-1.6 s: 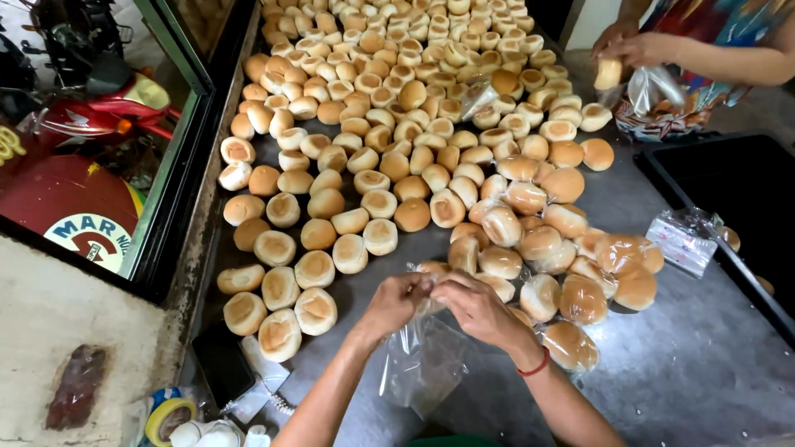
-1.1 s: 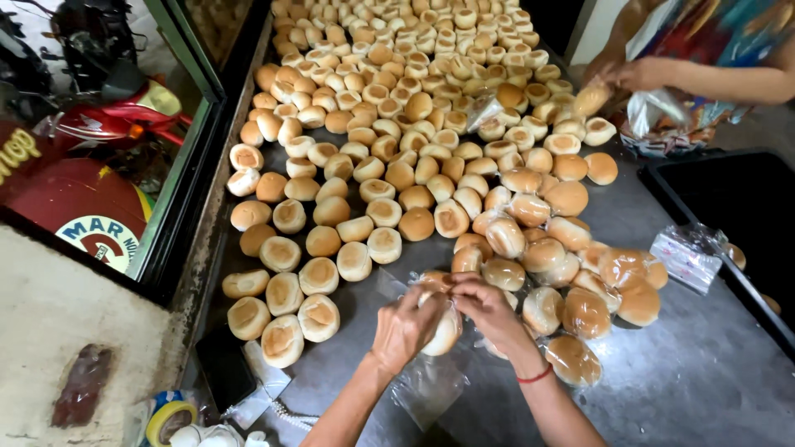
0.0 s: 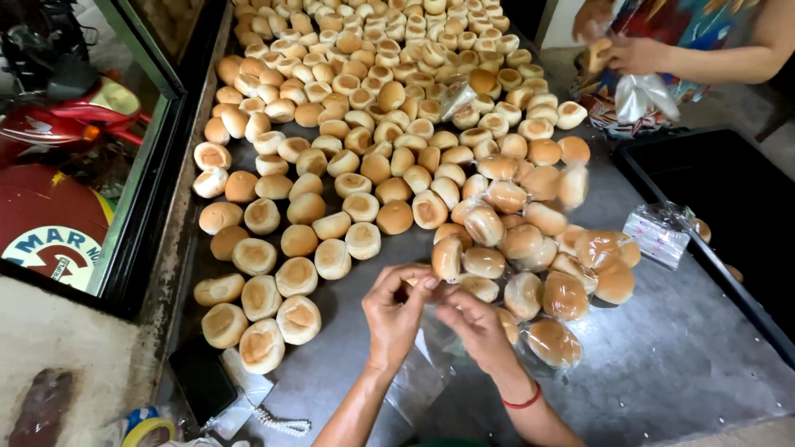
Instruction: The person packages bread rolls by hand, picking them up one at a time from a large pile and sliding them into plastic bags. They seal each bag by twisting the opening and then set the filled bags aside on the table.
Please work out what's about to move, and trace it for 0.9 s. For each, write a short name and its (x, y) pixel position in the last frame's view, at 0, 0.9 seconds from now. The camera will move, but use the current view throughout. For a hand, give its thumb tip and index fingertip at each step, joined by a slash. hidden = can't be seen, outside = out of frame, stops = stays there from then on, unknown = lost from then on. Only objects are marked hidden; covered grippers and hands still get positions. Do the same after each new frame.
bread roll in clear bag: (410, 291) (467, 295)
left hand: (435, 281)/(429, 269) (424, 298)/(428, 299)
right hand: (443, 310)/(438, 309) (460, 283)/(471, 276)

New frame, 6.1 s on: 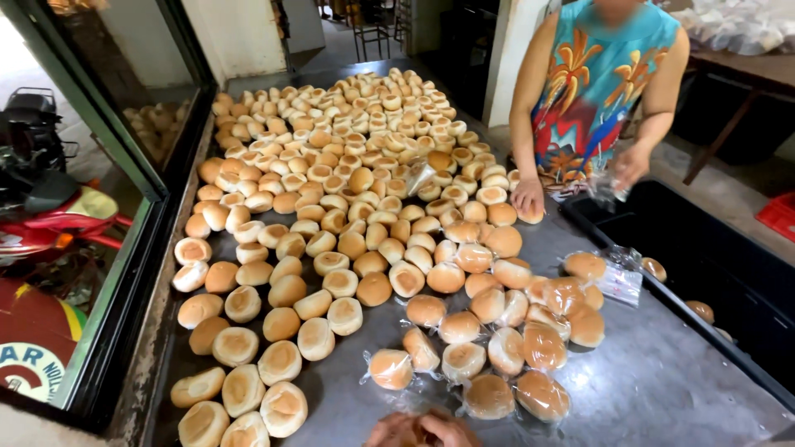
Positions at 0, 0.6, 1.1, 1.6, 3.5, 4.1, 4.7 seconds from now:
bread roll in clear bag: (422, 436) (404, 440) (411, 422) hidden (499, 298) (552, 312) (552, 312)
left hand: (417, 429)/(418, 419) (388, 438)/(388, 416) (396, 417)/(397, 410) (405, 429)/(400, 433) unknown
right hand: (421, 436)/(412, 418) outside/(432, 446) (429, 411)/(431, 412) (417, 433)/(418, 430) (469, 407)/(466, 392) (415, 424)/(412, 409) (412, 429)/(418, 424)

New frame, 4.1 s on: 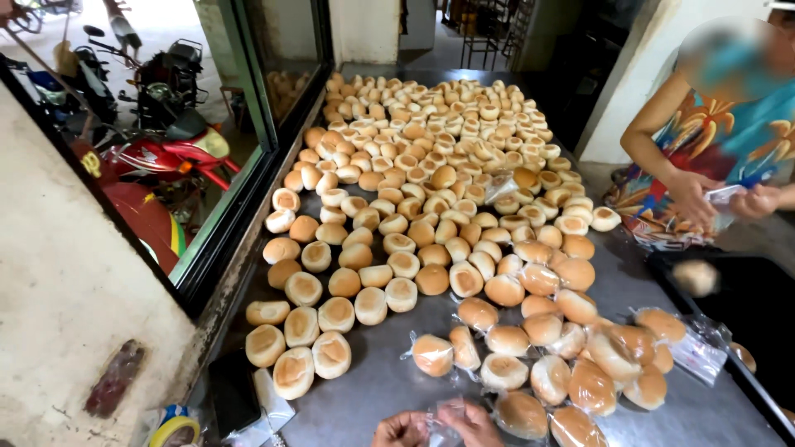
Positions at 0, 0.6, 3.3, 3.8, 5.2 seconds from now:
clear plastic bag: (441, 430) (429, 429) (419, 384) (430, 397) (397, 378)
left hand: (421, 424)/(427, 417) (423, 428)/(419, 426) (426, 408)/(429, 410) (439, 410)/(444, 412) (407, 385)/(405, 369)
right hand: (442, 413)/(442, 400) (437, 418)/(443, 416) (442, 403)/(452, 393) (455, 406)/(454, 403) (566, 300)/(553, 309)

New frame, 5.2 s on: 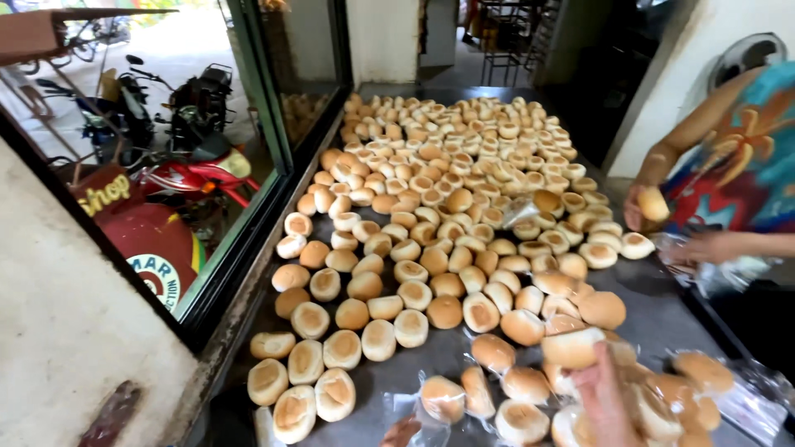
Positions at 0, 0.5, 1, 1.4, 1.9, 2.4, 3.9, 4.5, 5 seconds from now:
golden bread roll: (574, 348) (482, 430) outside outside outside outside (512, 436) outside outside
clear plastic bag: (412, 418) outside outside outside outside outside (512, 436) outside outside
left hand: (424, 428)/(421, 410) (466, 438)/(457, 406) outside/(452, 426) outside/(458, 412) outside/(449, 442) (455, 424)/(457, 414) (443, 442)/(435, 422) (447, 437)/(449, 431) (448, 437)/(443, 445)
right hand: (600, 346)/(585, 355) (509, 415)/(489, 400) outside/(488, 413) outside/(465, 419) outside (502, 432)/(499, 427) (551, 422)/(549, 419) (464, 441)/(461, 437) (467, 428)/(474, 442)

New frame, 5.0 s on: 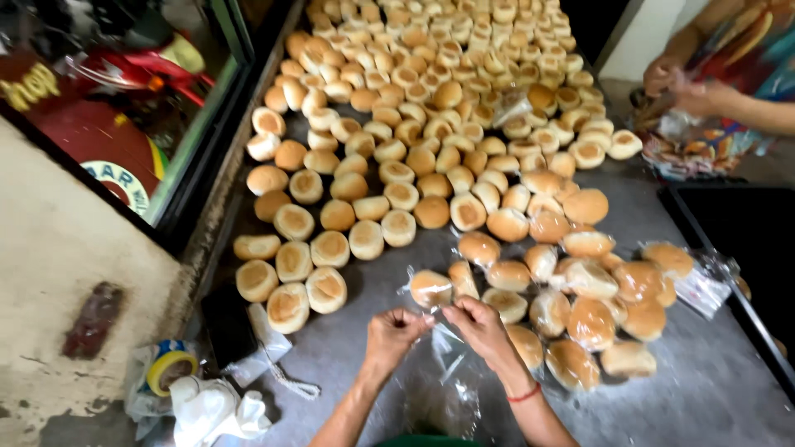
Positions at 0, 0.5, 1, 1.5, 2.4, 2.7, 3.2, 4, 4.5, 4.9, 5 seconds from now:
golden bread roll: (287, 307) (287, 307) (287, 307) (287, 307) (362, 306) (390, 306) (404, 283) (416, 318) hidden hidden hidden
clear plastic bag: (441, 341) (430, 346) (366, 332) (335, 364) (365, 331) (352, 335) (360, 331) (402, 324) (406, 333) (409, 340) (413, 340)
golden bread roll: (325, 289) (325, 289) (325, 289) (330, 286) (401, 255) (390, 271) stops
left hand: (428, 318)/(424, 325) (414, 322)/(418, 325) (355, 341)/(360, 344) (302, 360)/(308, 357) (348, 336)/(349, 327) (347, 336)/(347, 325) (360, 338)/(353, 322) (391, 325)/(394, 289) (420, 306)/(419, 302) (393, 340)/(402, 331) (400, 340)/(403, 328)
right hand: (446, 311)/(452, 322) (438, 303)/(448, 297) (390, 307)/(391, 306) (326, 313)/(308, 292) (385, 290)/(379, 264) (384, 322)/(378, 298) (410, 269)/(398, 268) (409, 338)/(402, 299) unknown

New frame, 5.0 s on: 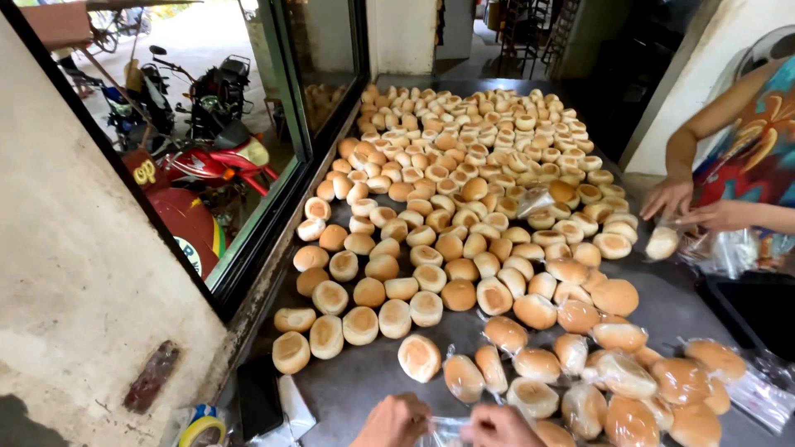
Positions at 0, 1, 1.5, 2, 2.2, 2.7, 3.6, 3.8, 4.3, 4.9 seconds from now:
golden bread roll: hidden (448, 420) (474, 444) outside outside (598, 366) (585, 363) stops
clear plastic bag: (445, 431) (446, 416) (465, 437) (453, 445) outside (598, 366) (585, 363) stops
clear plastic bag: hidden hidden hidden hidden hidden outside (471, 416) (475, 417) (483, 419) (431, 334)
left hand: (431, 430)/(434, 417) (444, 397)/(440, 395) (468, 425)/(458, 423) (454, 423)/(458, 420) (460, 425)/(461, 422) outside/(448, 433) (444, 403)/(446, 393) (437, 392)/(440, 375) (438, 395)/(444, 398) (397, 340)/(405, 348)
right hand: (468, 435)/(476, 438) (474, 430)/(476, 428) (471, 417)/(467, 414) (463, 428)/(463, 414) (476, 430)/(474, 418) (571, 405)/(572, 393) (497, 386)/(490, 383) (535, 390)/(528, 388) (544, 412)/(539, 414) outside/(384, 385)

